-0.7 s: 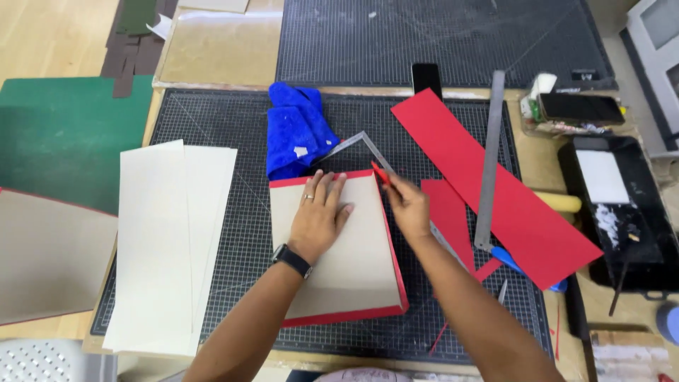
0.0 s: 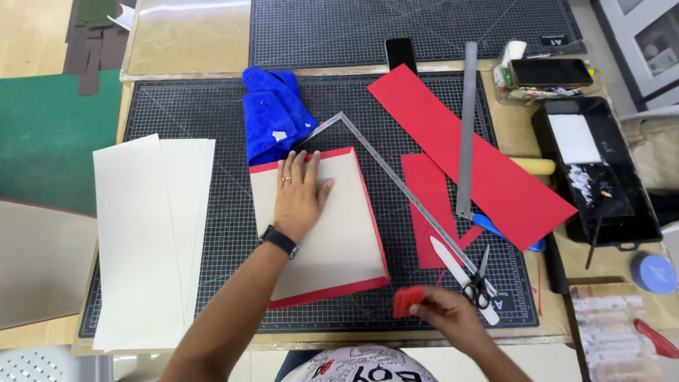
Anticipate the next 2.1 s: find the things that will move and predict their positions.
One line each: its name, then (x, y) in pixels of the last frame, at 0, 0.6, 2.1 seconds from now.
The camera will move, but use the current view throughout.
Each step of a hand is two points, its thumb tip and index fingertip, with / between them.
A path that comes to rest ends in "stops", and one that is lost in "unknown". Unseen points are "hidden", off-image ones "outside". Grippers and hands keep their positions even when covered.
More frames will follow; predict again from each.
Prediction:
red-edged cardboard panel: (319, 228) (345, 253) (346, 265)
red plastic scraper: (410, 301) (455, 212) (413, 222)
left hand: (331, 181)/(316, 153) (312, 250)/(268, 188) (360, 239)/(362, 212)
right hand: (412, 310)/(403, 296) (458, 212)/(465, 203) (435, 237)/(413, 222)

